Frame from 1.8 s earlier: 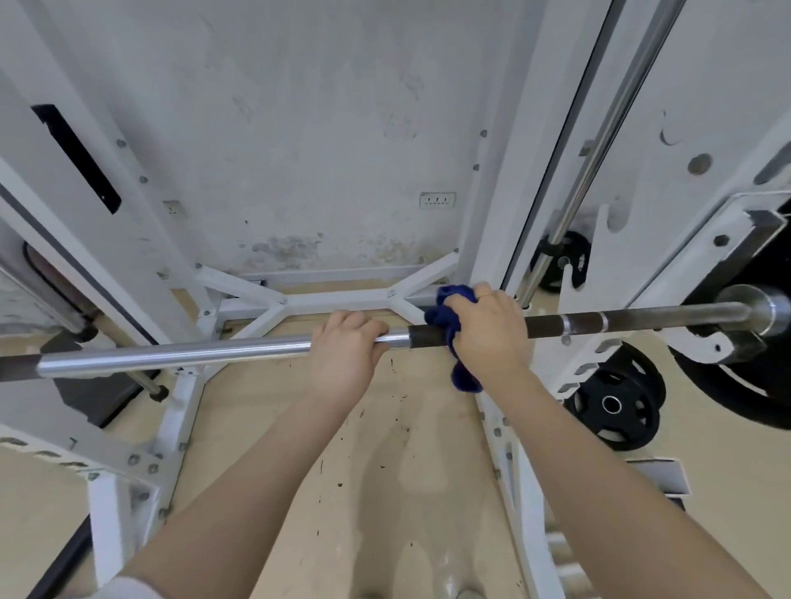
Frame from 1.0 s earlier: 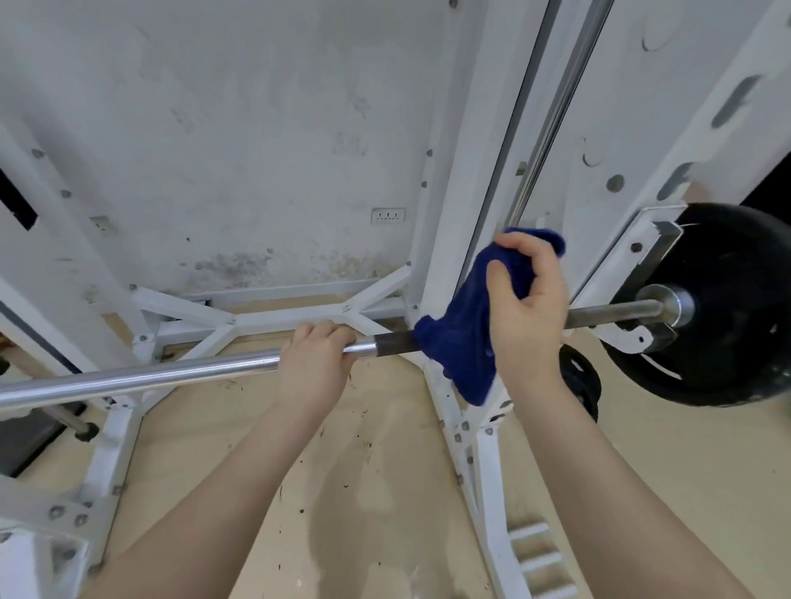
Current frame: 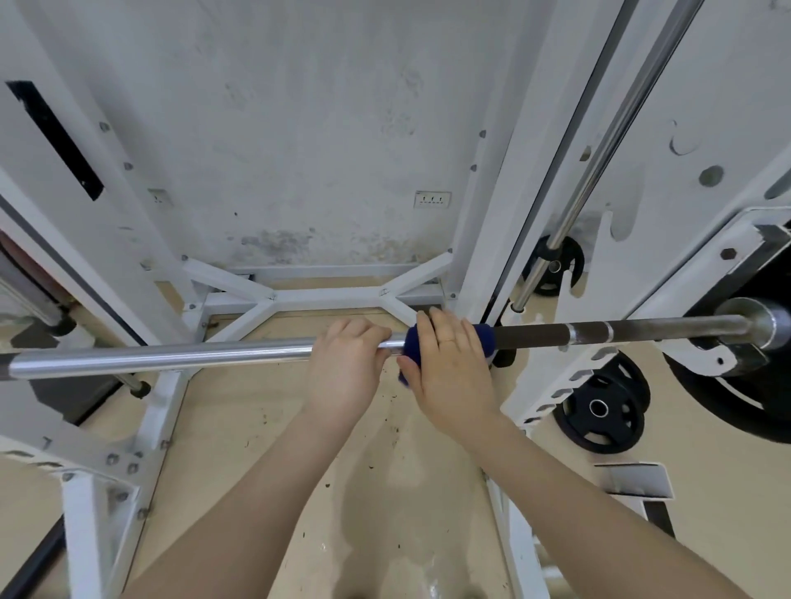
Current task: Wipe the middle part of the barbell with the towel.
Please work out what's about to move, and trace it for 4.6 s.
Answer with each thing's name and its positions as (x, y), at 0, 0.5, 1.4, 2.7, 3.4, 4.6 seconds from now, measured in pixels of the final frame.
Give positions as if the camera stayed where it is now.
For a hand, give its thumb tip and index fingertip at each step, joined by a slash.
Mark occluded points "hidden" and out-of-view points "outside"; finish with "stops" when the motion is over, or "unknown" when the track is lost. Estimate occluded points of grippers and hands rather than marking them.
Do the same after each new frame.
blue towel: (445, 343) (440, 361) (509, 363) (621, 345) (412, 382) (462, 378)
left hand: (381, 360)/(385, 344) (381, 354)/(385, 339) (427, 377)/(440, 339) (512, 356)/(516, 335) (399, 351)/(399, 345) (385, 340)/(401, 298)
right hand: (405, 345)/(423, 323) (455, 314)/(462, 324) (522, 325)/(526, 319) (595, 310)/(587, 309) (426, 351)/(426, 341) (532, 311)/(517, 315)

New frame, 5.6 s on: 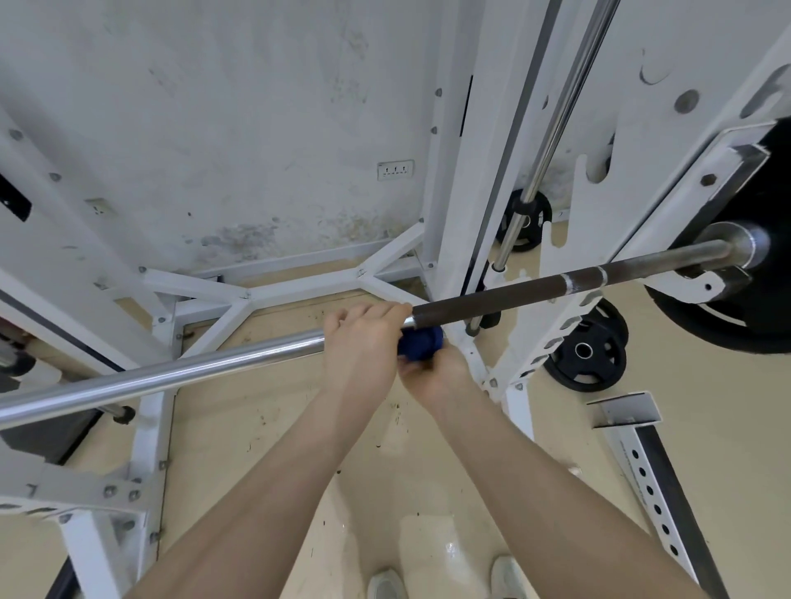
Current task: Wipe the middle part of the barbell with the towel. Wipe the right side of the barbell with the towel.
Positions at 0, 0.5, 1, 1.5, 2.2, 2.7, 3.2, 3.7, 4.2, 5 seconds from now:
blue towel: (420, 342) (501, 310) (550, 311) (598, 296) (669, 250) (650, 246) (643, 245) (519, 276) (521, 274) (763, 313)
left hand: (381, 331)/(405, 310) (420, 330)/(424, 294) (542, 301)/(544, 255) (528, 305)/(536, 271) (596, 275)/(576, 261) (591, 281)/(573, 269) (587, 279)/(574, 249) (451, 338)/(443, 275) (443, 337)/(427, 275) (761, 317)/(766, 262)
right hand: (425, 335)/(415, 328) (507, 324)/(497, 315) (543, 322)/(545, 308) (604, 286)/(600, 276) (648, 274)/(647, 244) (640, 269)/(626, 246) (627, 276)/(616, 252) (495, 306)/(488, 282) (505, 315)/(487, 289) (767, 275)/(752, 281)

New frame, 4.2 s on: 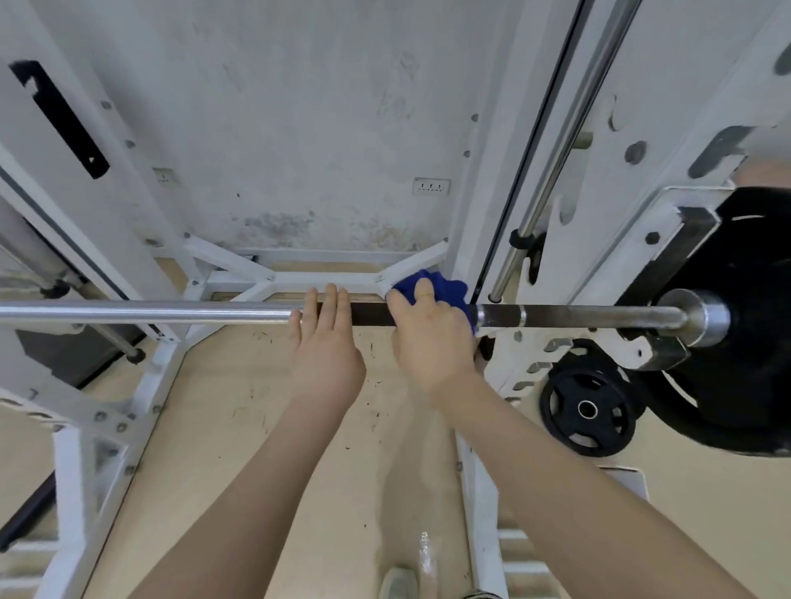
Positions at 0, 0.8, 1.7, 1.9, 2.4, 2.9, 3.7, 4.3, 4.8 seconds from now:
blue towel: (435, 295) (647, 385) outside outside outside outside outside outside outside
left hand: (339, 337)/(335, 275) (636, 388)/(659, 331) outside outside outside outside outside outside outside
right hand: (410, 331)/(400, 303) (662, 346)/(652, 350) outside outside outside outside unknown

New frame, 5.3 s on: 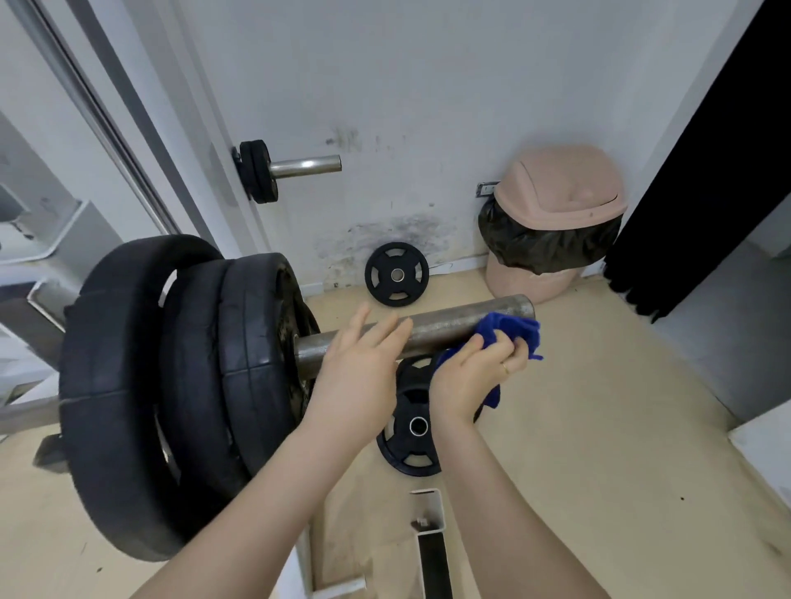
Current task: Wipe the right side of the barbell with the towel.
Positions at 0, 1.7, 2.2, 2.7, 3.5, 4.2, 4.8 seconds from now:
blue towel: (497, 342) (453, 327) (536, 323) (424, 350) (392, 353) (359, 355) (380, 332)
left hand: (384, 362)/(406, 317) (282, 343)/(269, 308) (338, 379)/(358, 350) (307, 372)/(313, 327) (307, 355)/(318, 333) (282, 372)/(266, 308) (289, 361)/(290, 279)
right hand: (477, 340)/(487, 331) (458, 318)/(454, 302) (544, 305)/(529, 296) (429, 355)/(423, 350) unknown

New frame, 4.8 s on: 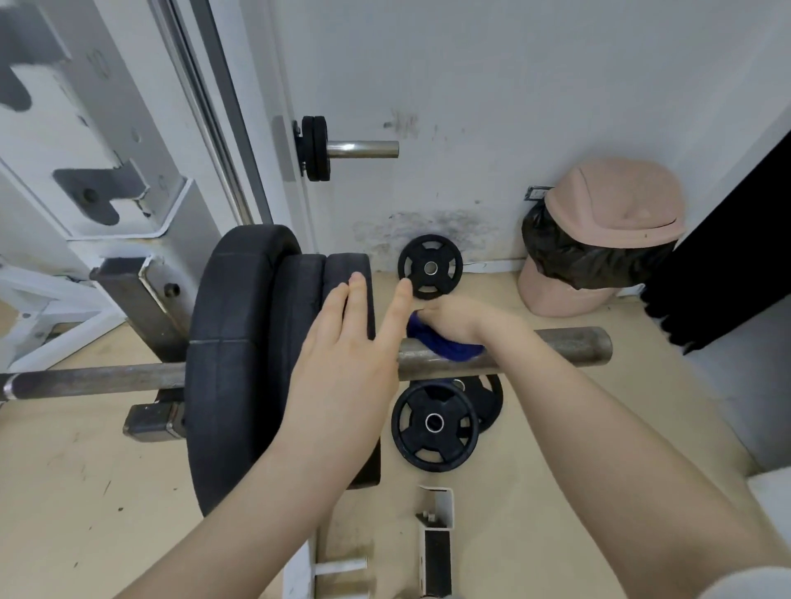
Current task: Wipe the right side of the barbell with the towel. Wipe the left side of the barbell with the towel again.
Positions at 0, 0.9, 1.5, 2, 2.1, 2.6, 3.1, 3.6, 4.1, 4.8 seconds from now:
blue towel: (445, 342) (284, 477) outside outside outside outside outside outside outside outside
left hand: (372, 367)/(387, 288) (258, 430)/(210, 338) outside outside outside outside outside outside outside outside
right hand: (421, 311)/(424, 329) (242, 350)/(224, 377) outside outside outside outside outside outside outside outside

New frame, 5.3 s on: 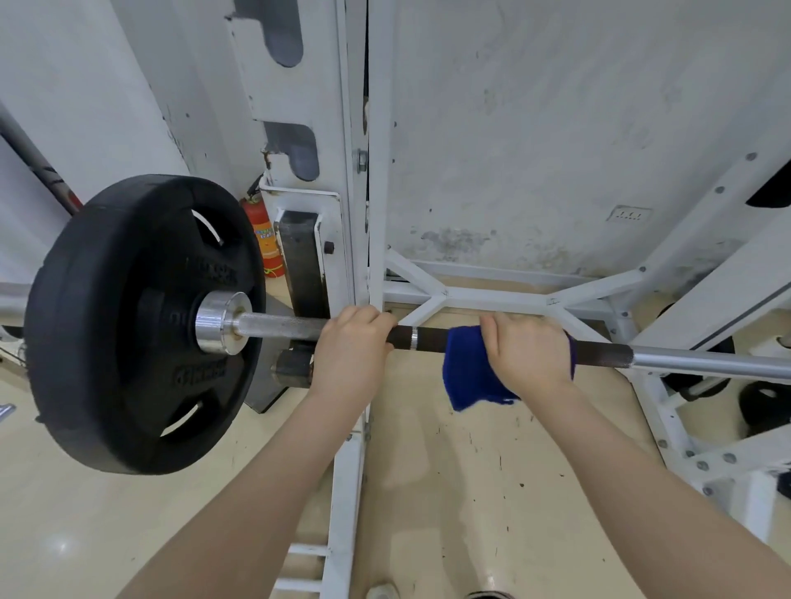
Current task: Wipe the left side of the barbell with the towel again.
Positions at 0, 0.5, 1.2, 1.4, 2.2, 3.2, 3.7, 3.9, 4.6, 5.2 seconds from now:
blue towel: (494, 364) (479, 364) (517, 366) (560, 369) (593, 372) (594, 368) (550, 365) (459, 351) (464, 349) (453, 346)
left hand: (387, 336)/(393, 319) (393, 332)/(396, 312) (421, 345)/(430, 321) (464, 343)/(472, 321) (488, 359)/(502, 340) (491, 339)/(504, 318) (411, 341)/(413, 311) (390, 347)/(393, 318) (386, 329)/(390, 318) (385, 332)/(386, 316)
right hand: (502, 343)/(506, 345) (506, 333)/(510, 345) (474, 327)/(487, 350) (582, 327)/(583, 354) (551, 337)/(555, 356) (554, 359)/(562, 337) (509, 346)/(525, 332) (422, 378)/(436, 341) (431, 345)/(445, 325) (428, 357)/(441, 333)

